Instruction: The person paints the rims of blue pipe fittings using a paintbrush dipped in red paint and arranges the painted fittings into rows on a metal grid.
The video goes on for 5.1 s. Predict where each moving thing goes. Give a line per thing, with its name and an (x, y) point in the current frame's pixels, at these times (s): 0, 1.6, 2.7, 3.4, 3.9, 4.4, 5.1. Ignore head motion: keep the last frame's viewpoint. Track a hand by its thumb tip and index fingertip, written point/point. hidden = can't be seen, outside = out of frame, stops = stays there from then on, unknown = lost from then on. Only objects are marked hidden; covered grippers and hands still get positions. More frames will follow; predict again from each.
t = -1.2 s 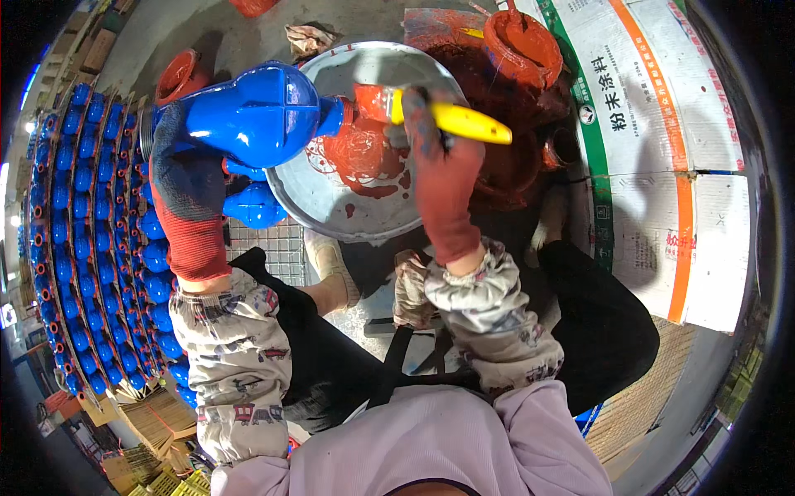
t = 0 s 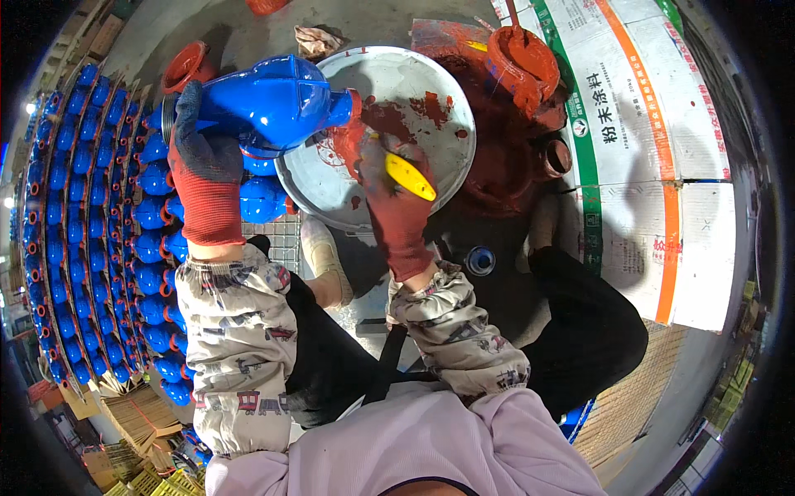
yellow-handled paintbrush: (393, 166) outside outside (522, 161) (454, 131) (518, 84) (502, 84)
blue pipe fitting with red rims: (267, 107) (406, 83) (411, 102) (398, 78) (385, 83) (369, 80) (371, 83)
left hand: (210, 137)/(201, 88) (477, 110)/(431, 30) (489, 125)/(459, 50) (459, 94)/(412, 14) (417, 98)/(363, 20) (391, 83)/(365, 25) (371, 95)/(357, 34)
right hand: (368, 153)/(383, 150) outside outside (501, 144)/(495, 119) (441, 107)/(442, 74) (495, 86)/(525, 53) (486, 86)/(507, 53)

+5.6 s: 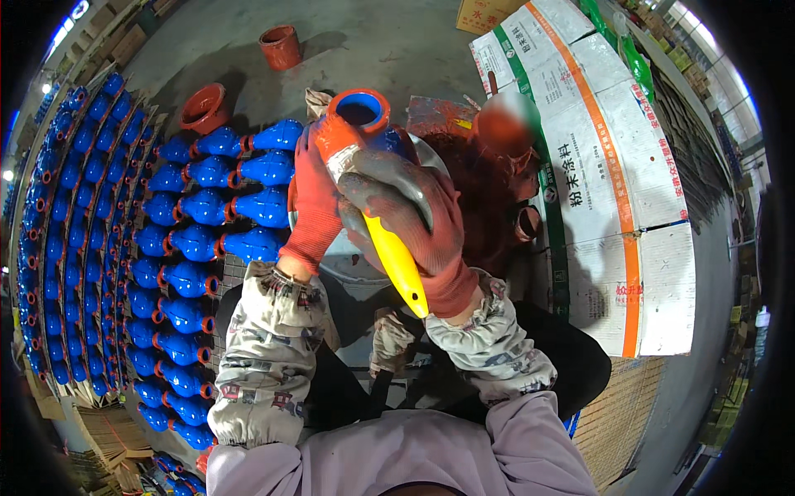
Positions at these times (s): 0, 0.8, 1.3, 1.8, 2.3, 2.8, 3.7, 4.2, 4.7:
yellow-handled paintbrush: (370, 213) (369, 211) (443, 179) (466, 154) (467, 108) (434, 182) (423, 101) (430, 72) (554, 141)
blue pipe fitting with red rims: (360, 155) (353, 152) (362, 175) (364, 176) (361, 177) (358, 167) (372, 168) (365, 166) (363, 172)
left hand: (365, 151)/(335, 120) (362, 159)/(326, 116) (367, 178)/(360, 120) (360, 188)/(356, 121) (359, 198)/(349, 134) (377, 178)/(338, 121) (391, 176)/(346, 114) (378, 188)/(352, 115) (371, 188)/(351, 129)
right hand: (354, 211)/(356, 184) (355, 217)/(364, 185) (424, 192)/(438, 164) (450, 173)/(463, 133) (469, 119)/(470, 99) (395, 178)/(408, 161) (396, 128)/(403, 107) (409, 79)/(414, 62) (575, 133)/(558, 120)

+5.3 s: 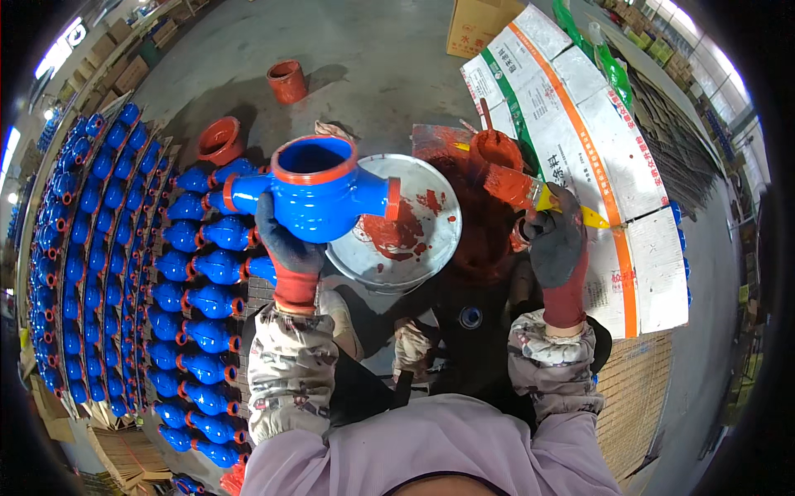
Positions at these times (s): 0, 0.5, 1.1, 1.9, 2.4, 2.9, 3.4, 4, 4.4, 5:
yellow-handled paintbrush: (547, 200) (446, 195) (398, 159) (412, 210) (409, 229) (459, 118) (402, 116) (382, 258) (469, 205) (450, 309)
blue pipe fitting with red rims: (313, 190) (269, 195) (281, 190) (270, 191) (273, 195) (278, 189) (283, 191) (276, 193) (268, 195) hidden
left hand: (263, 199)/(284, 174) (297, 217)/(250, 193) (242, 222)/(268, 181) (305, 220)/(234, 205) (309, 219)/(230, 204) (298, 219)/(229, 209) (310, 218)/(238, 213) (263, 225)/(234, 209) (293, 216)/(225, 216) unknown
right hand: (577, 204)/(551, 185) (489, 211)/(468, 173) (410, 170)/(403, 139) (418, 230)/(418, 198) (412, 232)/(415, 210) (469, 108)/(452, 95) (371, 122)/(386, 119) (376, 249)/(369, 240) (466, 222)/(471, 194) (459, 360)/(458, 315)

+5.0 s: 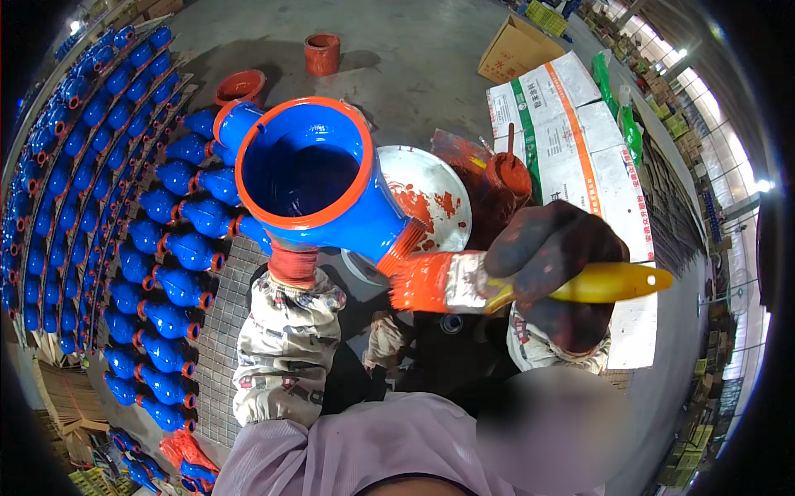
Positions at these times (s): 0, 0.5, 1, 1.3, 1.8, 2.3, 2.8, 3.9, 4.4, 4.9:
yellow-handled paintbrush: (528, 283) (502, 280) (507, 233) (484, 235) (516, 163) (473, 153) (422, 244) (384, 204) (434, 144) (458, 242)
blue pipe fitting with red rims: hidden hidden hidden hidden (319, 169) (319, 160) (316, 155) (290, 141) (269, 147) (271, 152)
right hand: (525, 330)/(536, 288) (477, 297)/(484, 271) (523, 235)/(519, 213) (488, 242)/(487, 218) (503, 159)/(510, 143) (434, 168)/(434, 143) (413, 227)/(420, 225) (387, 225)/(400, 191) (437, 167)/(433, 139) (454, 262)/(473, 236)

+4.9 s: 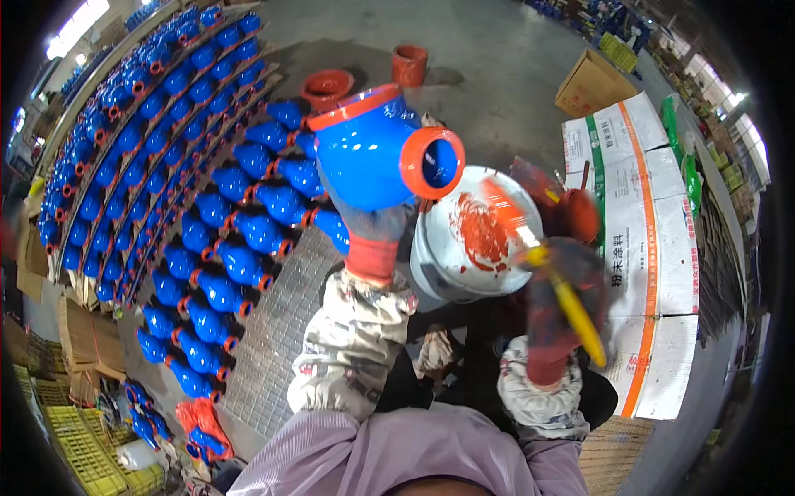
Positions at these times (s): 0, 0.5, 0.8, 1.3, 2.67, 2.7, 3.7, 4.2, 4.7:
yellow-handled paintbrush: (542, 264) (651, 296) (630, 278) (605, 275) (604, 279) (607, 278) (609, 286) (665, 398) (640, 456)
blue pipe fitting with red rims: (375, 151) (266, 239) (317, 299) (323, 285) (329, 268) (329, 266) (327, 267) hidden hidden
left hand: (393, 177)/(344, 138) (253, 257)/(234, 232) (286, 286)/(301, 280) (308, 268)/(311, 277) (351, 285)/(333, 252) (351, 284)/(333, 251) (350, 282)/(329, 249) (320, 241)/(314, 223) (498, 186)/(500, 151)
right hand: (536, 282)/(556, 260) (654, 302)/(655, 282) (635, 282)/(636, 269) (609, 279)/(613, 269) (601, 283)/(605, 264) (604, 285)/(609, 265) (605, 291)/(603, 273) (638, 404)/(654, 388) (628, 449)/(641, 448)

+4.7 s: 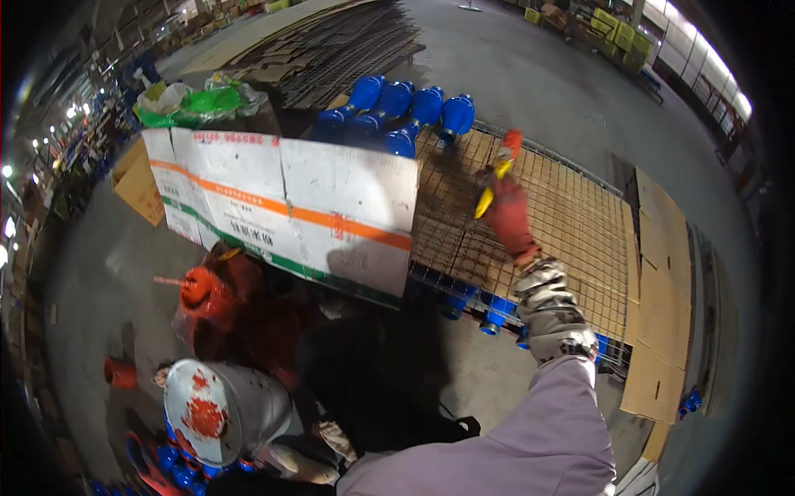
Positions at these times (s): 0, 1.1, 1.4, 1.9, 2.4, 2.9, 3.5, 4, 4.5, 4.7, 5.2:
yellow-handled paintbrush: (498, 174) (395, 160) (462, 166) (526, 245) (184, 456) (199, 369) (199, 293) (204, 276) (211, 288) (207, 279) (196, 354)
blue pipe fitting with bare metal rims: (399, 143) (399, 142) (423, 160) (420, 400) (196, 488) (155, 456) (171, 424) (152, 420) (145, 423) (151, 432) (160, 454)
left hand: (148, 444)/(132, 425) (173, 421)/(158, 407) (188, 450)/(172, 438) (274, 453)/(277, 423) (221, 494)/(200, 463) (143, 460)/(124, 455) (171, 426)/(150, 424) (173, 436)/(143, 421) (166, 431)/(136, 408) (171, 428)/(140, 408) (231, 473)/(193, 462)
right hand: (483, 198)/(484, 177) (392, 178)/(382, 169) (448, 179)/(445, 167) (508, 291)/(495, 247) (199, 478)/(161, 410) (204, 377)/(194, 371) (199, 302)/(195, 293) (204, 281)/(207, 270) (212, 289)/(209, 281) (206, 282)/(205, 276) (191, 345)/(193, 348)

